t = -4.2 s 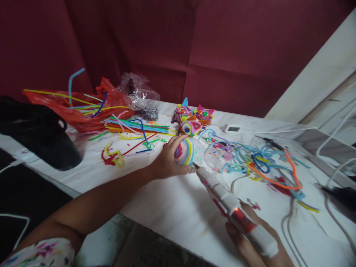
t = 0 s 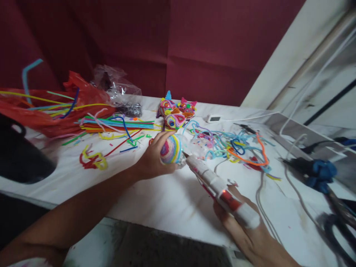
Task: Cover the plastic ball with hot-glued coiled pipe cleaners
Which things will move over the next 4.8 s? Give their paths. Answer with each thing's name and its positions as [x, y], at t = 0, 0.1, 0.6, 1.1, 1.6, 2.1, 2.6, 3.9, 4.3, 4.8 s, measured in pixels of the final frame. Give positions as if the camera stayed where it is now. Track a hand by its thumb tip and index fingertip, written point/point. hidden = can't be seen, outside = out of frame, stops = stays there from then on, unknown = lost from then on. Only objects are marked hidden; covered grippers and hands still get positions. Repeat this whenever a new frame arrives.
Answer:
plastic ball with rainbow coils: [172, 149] [173, 150] [172, 149] [174, 150] [172, 149] [174, 152] [175, 154] [175, 154] [175, 154] [177, 157]
white hot glue gun: [220, 193] [220, 192] [217, 195] [217, 197] [219, 196] [223, 190] [226, 185] [231, 188] [232, 193] [231, 182]
left hand: [176, 164]/[175, 133] [176, 163]/[175, 132] [177, 162]/[174, 132] [179, 165]/[174, 133] [179, 165]/[173, 133] [178, 168]/[176, 134] [177, 170]/[179, 135] [176, 171]/[179, 137] [176, 170]/[178, 135] [177, 171]/[182, 138]
right hand: [217, 208]/[214, 203] [219, 203]/[218, 211] [217, 207]/[221, 219] [214, 213]/[215, 209] [218, 217]/[212, 197] [220, 203]/[213, 203] [220, 197]/[217, 203] [225, 211]/[219, 191] [225, 214]/[217, 199] [222, 204]/[218, 181]

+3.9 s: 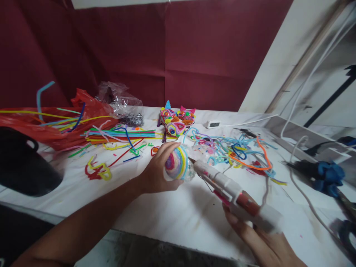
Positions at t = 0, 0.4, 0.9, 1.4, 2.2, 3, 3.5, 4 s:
plastic ball with rainbow coils: [177, 162] [177, 162] [179, 165] [178, 162] [170, 147] [166, 145] [171, 151] [173, 155]
white hot glue gun: [235, 194] [235, 199] [234, 188] [229, 182] [244, 178] [189, 195] [196, 205] [196, 205]
orange pipe cleaner: [264, 169] [264, 169] [264, 169] [264, 169] [264, 169] [264, 169] [264, 146] [236, 150]
left hand: [179, 179]/[180, 145] [179, 178]/[179, 144] [180, 179]/[183, 146] [179, 175]/[180, 145] [173, 156]/[166, 131] [172, 155]/[165, 127] [175, 158]/[169, 134] [176, 165]/[171, 139]
right hand: [231, 220]/[223, 198] [231, 222]/[222, 206] [227, 212]/[221, 188] [226, 198]/[223, 197] [242, 193]/[222, 195] [194, 214]/[192, 194] [238, 157]/[233, 159] [233, 148]/[229, 151]

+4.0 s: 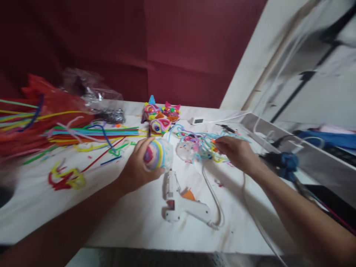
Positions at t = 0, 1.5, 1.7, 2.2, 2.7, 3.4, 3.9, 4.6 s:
plastic ball with rainbow coils: [157, 155] [158, 159] [158, 159] [158, 159] [156, 159] [157, 162] [159, 164] [161, 168]
orange pipe cleaner: [218, 146] [167, 168] [167, 169] [165, 170] [161, 171] [163, 169] [166, 166] [168, 171]
left hand: [160, 166]/[154, 138] [165, 174]/[160, 143] [164, 174]/[160, 143] [166, 173]/[160, 144] [162, 171]/[159, 142] [160, 175]/[161, 144] [158, 179]/[161, 144] [156, 188]/[162, 144]
right hand: [215, 145]/[211, 148] [171, 159]/[174, 167] [169, 160]/[174, 168] [168, 161]/[171, 168] [169, 160]/[167, 166] [171, 152]/[164, 160] [171, 147]/[165, 155] [169, 151]/[166, 158]

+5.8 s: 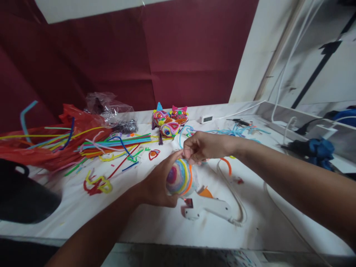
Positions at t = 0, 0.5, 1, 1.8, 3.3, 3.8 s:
plastic ball with rainbow coils: [181, 177] [181, 177] [180, 178] [178, 166] [164, 156] [165, 155]
orange pipe cleaner: [224, 159] [228, 166] [212, 172] [208, 163] [187, 167] [187, 161]
left hand: [175, 195]/[182, 151] [176, 196]/[182, 151] [173, 196]/[178, 148] [174, 185]/[175, 146] [172, 162]/[167, 142] [175, 164]/[167, 142]
right hand: [190, 165]/[189, 161] [187, 163]/[189, 159] [185, 170]/[188, 150] [184, 155]/[191, 140] [168, 158]/[176, 152] [175, 163]/[180, 155]

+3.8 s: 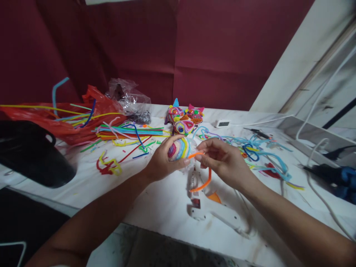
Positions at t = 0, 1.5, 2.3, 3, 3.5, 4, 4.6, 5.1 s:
plastic ball with rainbow coils: [180, 150] [183, 156] [184, 158] [176, 147] [173, 144] [176, 146] [179, 149] [179, 149]
white hot glue gun: [207, 205] [207, 205] [207, 205] [201, 201] [202, 201] [211, 198] [224, 193] [224, 195]
orange pipe cleaner: [206, 159] [195, 161] [202, 156] [203, 148] [198, 146] [202, 147] [208, 152] [207, 152]
left hand: [190, 160]/[184, 137] [183, 170]/[190, 146] [183, 170]/[191, 148] [178, 157]/[179, 135] [177, 153]/[176, 134] [179, 155]/[178, 134] [182, 159]/[183, 137] [183, 159]/[183, 137]
right hand: [193, 159]/[198, 152] [202, 155]/[199, 160] [203, 153]/[204, 156] [224, 222]/[207, 199] [227, 217]/[204, 197] unknown

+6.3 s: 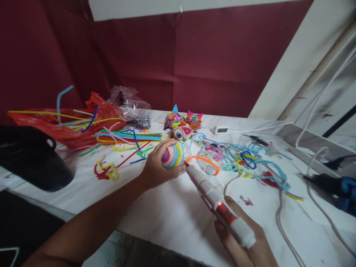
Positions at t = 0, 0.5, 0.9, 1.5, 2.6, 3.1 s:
plastic ball with rainbow coils: [175, 155] [175, 157] [176, 159] [177, 160] [179, 163] [181, 166]
white hot glue gun: [217, 202] [222, 200] [223, 201] [226, 203] [236, 215] [242, 209]
orange pipe cleaner: [204, 159] [206, 163] [208, 166] [208, 168] [214, 176] [222, 174]
left hand: [179, 165]/[177, 143] [178, 167]/[179, 144] [179, 169]/[180, 146] [182, 171]/[182, 146] [181, 177]/[182, 147] [181, 182]/[183, 148]
right hand: [217, 216]/[209, 218] [217, 211]/[210, 214] [220, 214]/[211, 215] [222, 214]/[216, 218] [228, 234]/[217, 234] [232, 227]/[227, 238]

